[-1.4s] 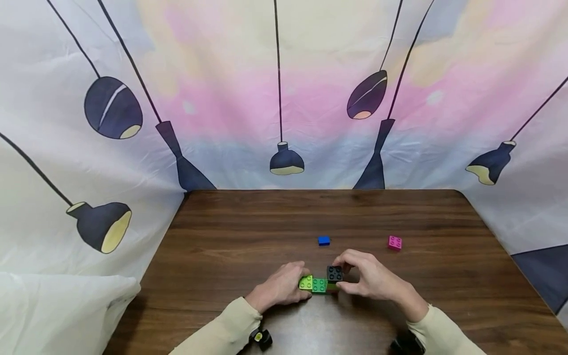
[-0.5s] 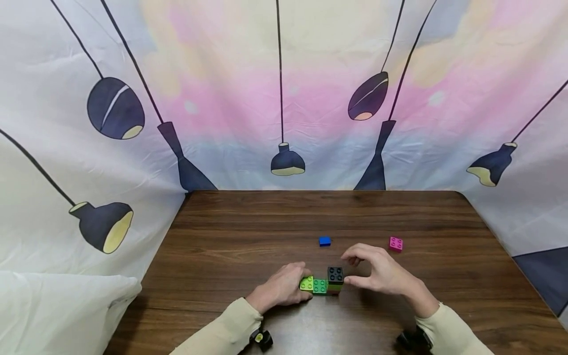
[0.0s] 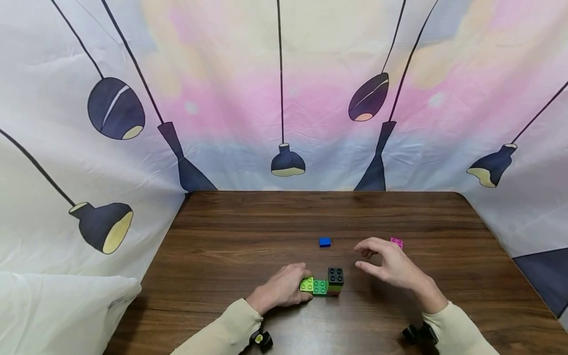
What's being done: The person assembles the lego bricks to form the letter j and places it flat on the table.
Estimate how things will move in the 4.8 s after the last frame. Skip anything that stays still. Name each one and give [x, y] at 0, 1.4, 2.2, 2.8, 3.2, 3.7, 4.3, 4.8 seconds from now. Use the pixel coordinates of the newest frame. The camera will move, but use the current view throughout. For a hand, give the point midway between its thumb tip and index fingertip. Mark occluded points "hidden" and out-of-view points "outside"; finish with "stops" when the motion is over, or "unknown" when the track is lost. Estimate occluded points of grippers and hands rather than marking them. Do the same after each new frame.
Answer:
right hand: [349, 259] [386, 237] [392, 247] stops

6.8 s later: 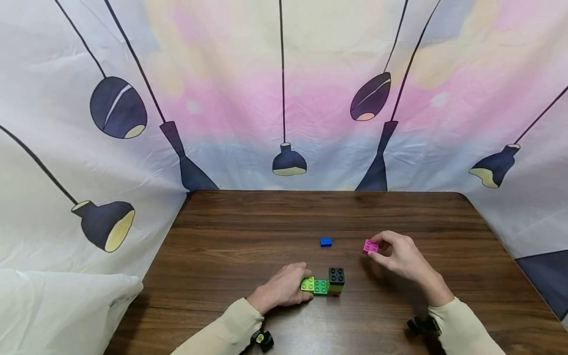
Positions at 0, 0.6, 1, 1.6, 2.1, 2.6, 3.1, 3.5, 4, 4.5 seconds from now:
pink square lego brick: [371, 248] [366, 248] [363, 249] [359, 252] [356, 252] [353, 254] [349, 255] [346, 258] [342, 264] [337, 268]
right hand: [364, 250] [359, 252] [357, 252] [353, 254] [349, 256] [346, 258] [342, 259] [339, 262] [335, 267] [331, 271]

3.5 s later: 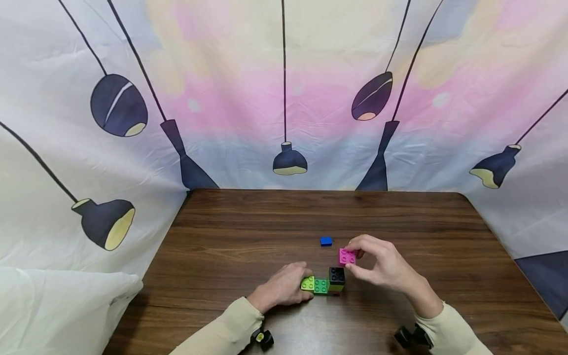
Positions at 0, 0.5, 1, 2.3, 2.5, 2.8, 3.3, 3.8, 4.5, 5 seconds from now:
pink square lego brick: [347, 257] [343, 264] [338, 268] [337, 272] stops
right hand: [340, 261] [335, 267] [331, 271] [330, 275] stops

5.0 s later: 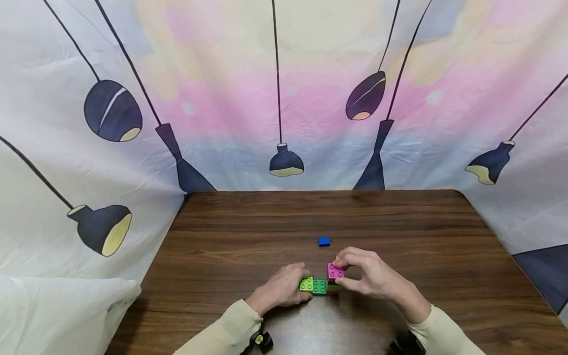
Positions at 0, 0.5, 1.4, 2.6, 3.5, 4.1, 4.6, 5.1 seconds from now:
left hand: [305, 288] [305, 289] [305, 290] [306, 291] [305, 302] stops

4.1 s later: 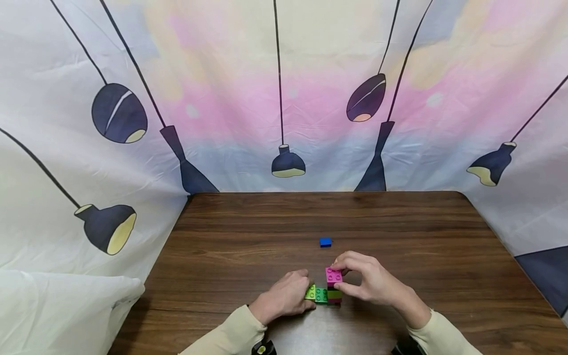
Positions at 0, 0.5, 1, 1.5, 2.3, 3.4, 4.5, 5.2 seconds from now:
pink square lego brick: [334, 277] [339, 280] [340, 279] [338, 277] [340, 278] [341, 279] [337, 262] [335, 255]
left hand: [305, 303] [306, 302] [306, 301] [309, 299] [311, 296] [309, 296] [308, 293] [307, 289]
right hand: [327, 281] [333, 285] [334, 283] [332, 283] [335, 283] [334, 283] [329, 264] [328, 257]

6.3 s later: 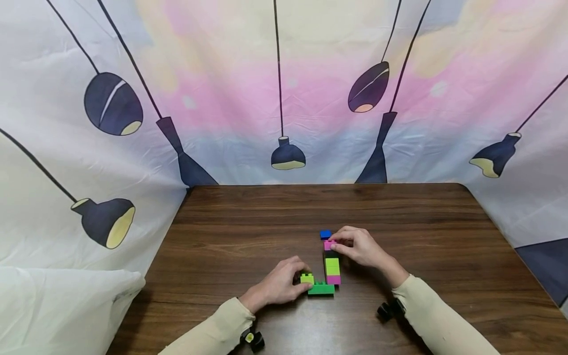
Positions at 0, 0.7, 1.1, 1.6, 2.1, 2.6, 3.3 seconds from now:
right hand: [323, 245] [322, 248] [322, 248] [322, 246] [321, 233] stops

